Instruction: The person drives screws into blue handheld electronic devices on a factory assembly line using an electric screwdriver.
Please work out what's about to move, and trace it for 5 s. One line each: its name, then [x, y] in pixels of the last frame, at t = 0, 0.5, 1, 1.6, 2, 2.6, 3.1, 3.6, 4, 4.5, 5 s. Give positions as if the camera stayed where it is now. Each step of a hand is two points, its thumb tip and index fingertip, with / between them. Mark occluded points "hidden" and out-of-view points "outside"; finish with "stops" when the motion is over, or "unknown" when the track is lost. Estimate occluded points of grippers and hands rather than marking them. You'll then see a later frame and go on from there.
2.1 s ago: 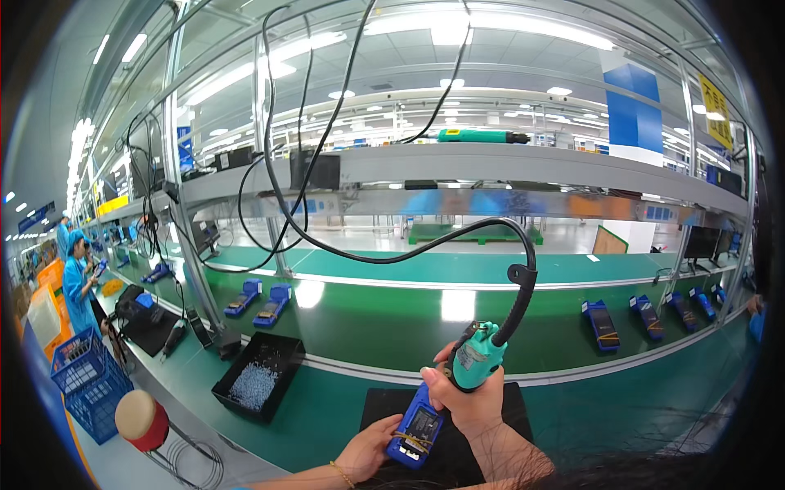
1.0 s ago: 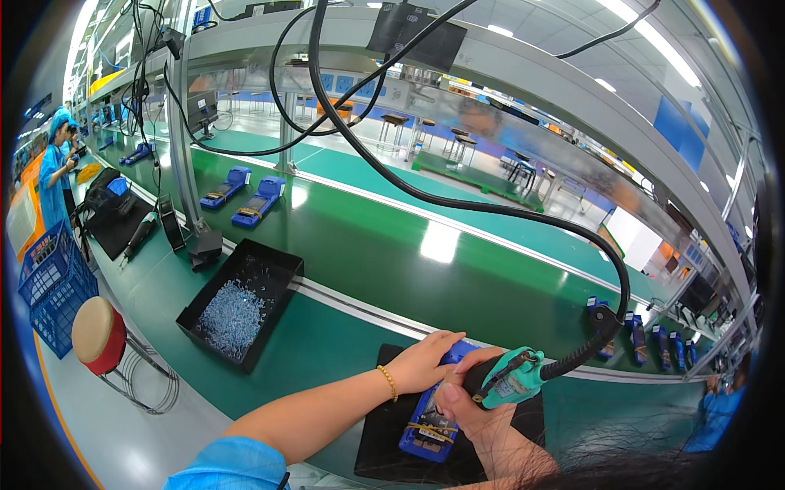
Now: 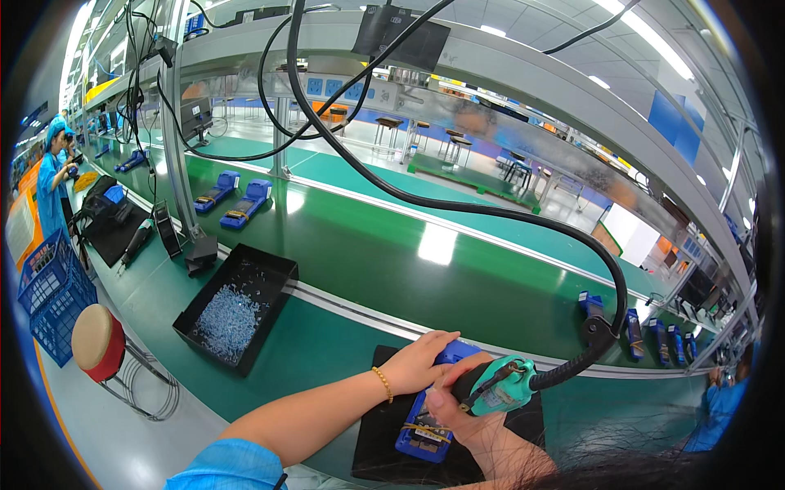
teal electric screwdriver: [491, 387] [495, 388] [531, 391] [560, 395] [522, 388] [519, 389] [515, 390] [515, 390] [516, 393] [549, 427] [503, 425]
blue handheld device: [430, 412] [431, 412] [436, 399] stops
left hand: [449, 372]/[458, 337] [450, 370]/[457, 338] [450, 367]/[451, 331] [450, 422]/[464, 373] [438, 438]/[460, 382] [437, 440]/[459, 380] unknown
right hand: [423, 397]/[448, 377] [429, 397]/[456, 379] [469, 399]/[493, 377] [495, 393]/[526, 373] [470, 390]/[495, 373] unknown

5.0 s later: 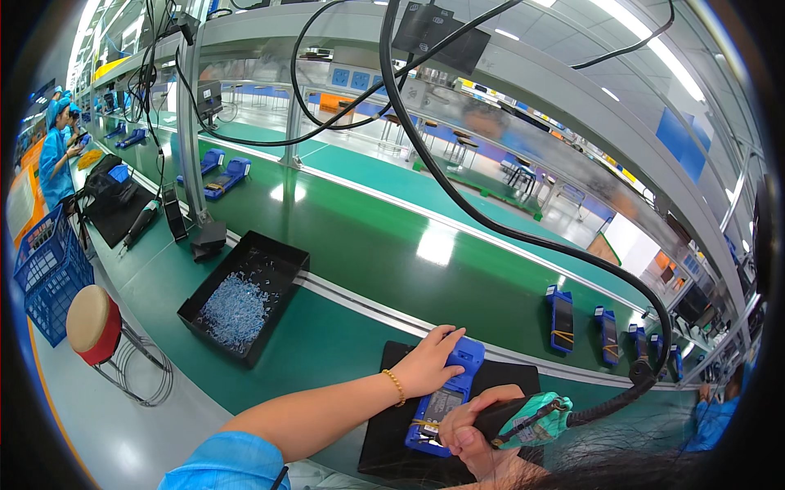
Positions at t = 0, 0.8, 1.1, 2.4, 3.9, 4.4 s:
teal electric screwdriver: [521, 421] [505, 425] [511, 422] [580, 439] [562, 440] [616, 431]
right hand: [460, 428]/[482, 403] [438, 434]/[464, 410] [437, 432]/[465, 405] [539, 437]/[553, 419] [502, 440]/[528, 425] [595, 423]/[596, 409]

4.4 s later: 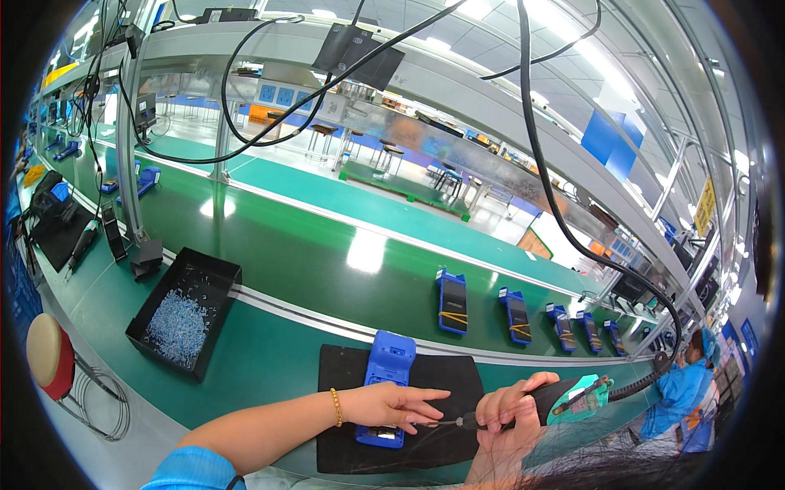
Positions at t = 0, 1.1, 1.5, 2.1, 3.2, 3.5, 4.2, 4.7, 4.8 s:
teal electric screwdriver: [552, 403] [553, 418] [546, 414] [568, 395] [556, 416] [551, 426] [535, 402] [496, 400] [493, 401]
blue handheld device: [386, 390] [386, 389] [382, 385] [318, 272] [292, 255] stops
blue handheld device: [451, 301] [451, 301] [451, 301] [451, 301] [440, 307] [454, 386] [416, 410] stops
left hand: [419, 418]/[444, 394] [395, 371]/[368, 349] [392, 364]/[372, 335] [306, 245]/[296, 243] [411, 291]/[409, 306] [375, 364]/[401, 385] [371, 446]/[352, 449] [187, 292]/[192, 292] [189, 301]/[193, 296]
right hand: [528, 398]/[528, 386] [520, 412]/[526, 396] [513, 404]/[517, 392] [521, 382]/[529, 379] [511, 391]/[517, 391] [512, 424]/[522, 416] [497, 406]/[500, 390] [444, 406]/[464, 388] [438, 407]/[460, 390]

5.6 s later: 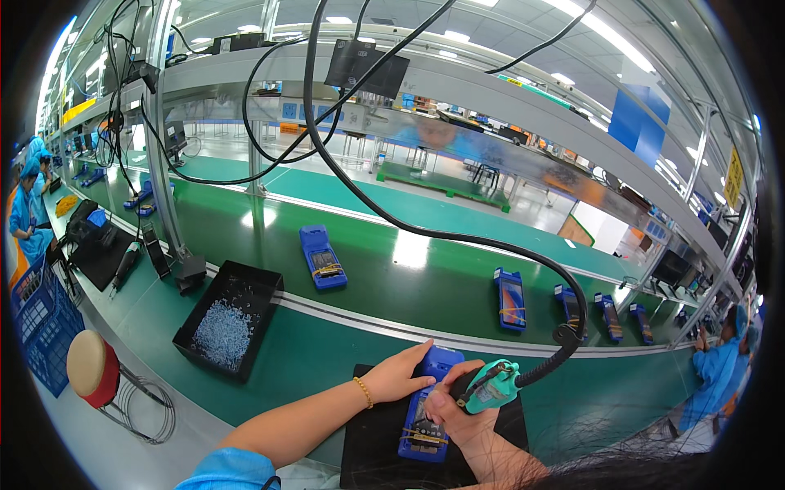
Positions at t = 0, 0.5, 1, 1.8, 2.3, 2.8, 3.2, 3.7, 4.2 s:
teal electric screwdriver: [485, 387] [480, 390] [474, 393] [527, 388] [526, 399] [534, 403] [523, 410] [517, 406] [509, 407]
left hand: [432, 380]/[429, 341] [431, 379]/[430, 341] [429, 378]/[427, 342] [427, 379]/[431, 359] [413, 417]/[416, 409] [408, 426]/[409, 418] stops
right hand: [430, 395]/[453, 379] [423, 398]/[445, 381] [415, 401]/[441, 384] [464, 395]/[488, 374] [473, 405]/[496, 385] [480, 408]/[503, 389] [468, 413]/[493, 394] [462, 410]/[485, 393] [454, 412]/[476, 398]

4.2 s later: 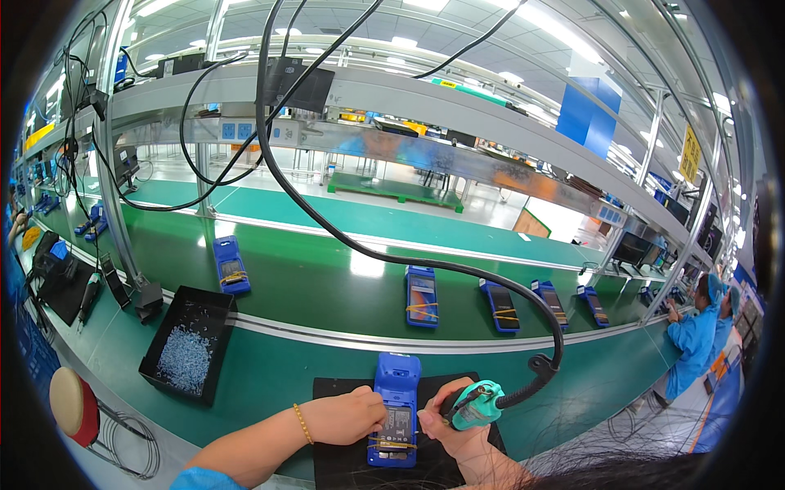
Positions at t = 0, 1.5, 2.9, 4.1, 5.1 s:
teal electric screwdriver: [470, 407] [470, 398] [518, 415] [426, 432] [411, 433]
left hand: [380, 432]/[378, 424] [361, 398]/[359, 387] [188, 319]/[184, 317] [383, 464]/[367, 440] [379, 464]/[367, 442]
right hand: [414, 417]/[434, 401] [417, 406]/[435, 395] [473, 408]/[495, 398] [371, 449]/[388, 424] [356, 452]/[374, 432]

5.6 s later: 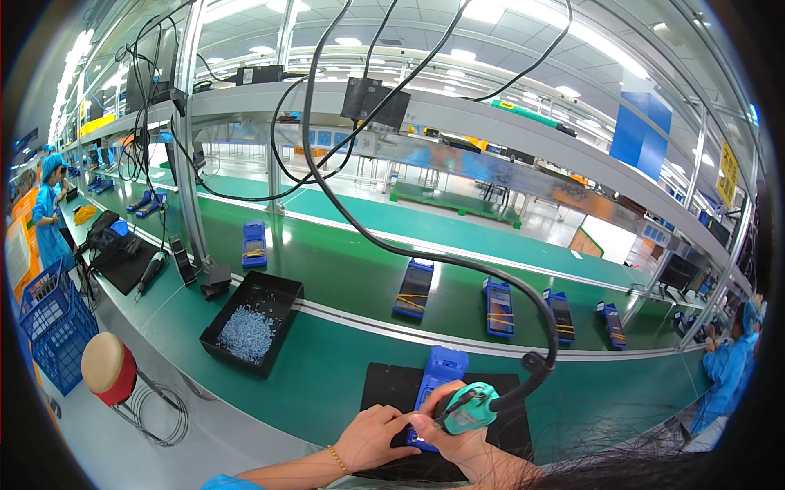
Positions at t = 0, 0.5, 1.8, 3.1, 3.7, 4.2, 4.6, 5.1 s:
teal electric screwdriver: [464, 409] [527, 410] [509, 420] [589, 415] [587, 413] [576, 409] [590, 409] [578, 397]
blue handheld device: [437, 396] [439, 400] [441, 405] [451, 401] [450, 405] [450, 397] [425, 380] [403, 287]
left hand: [415, 448]/[412, 422] [404, 439]/[413, 430] [423, 455]/[441, 462] [408, 438]/[426, 441] [279, 302]/[278, 293] [440, 449]/[450, 417] [388, 426]/[399, 406] [405, 317]/[404, 305]
right hand: [405, 423]/[427, 406] [472, 422]/[491, 405] [458, 429]/[474, 419] [553, 424]/[552, 408] [552, 422]/[555, 405] [544, 416]/[545, 401] [554, 415]/[561, 403] [545, 398]/[552, 394]

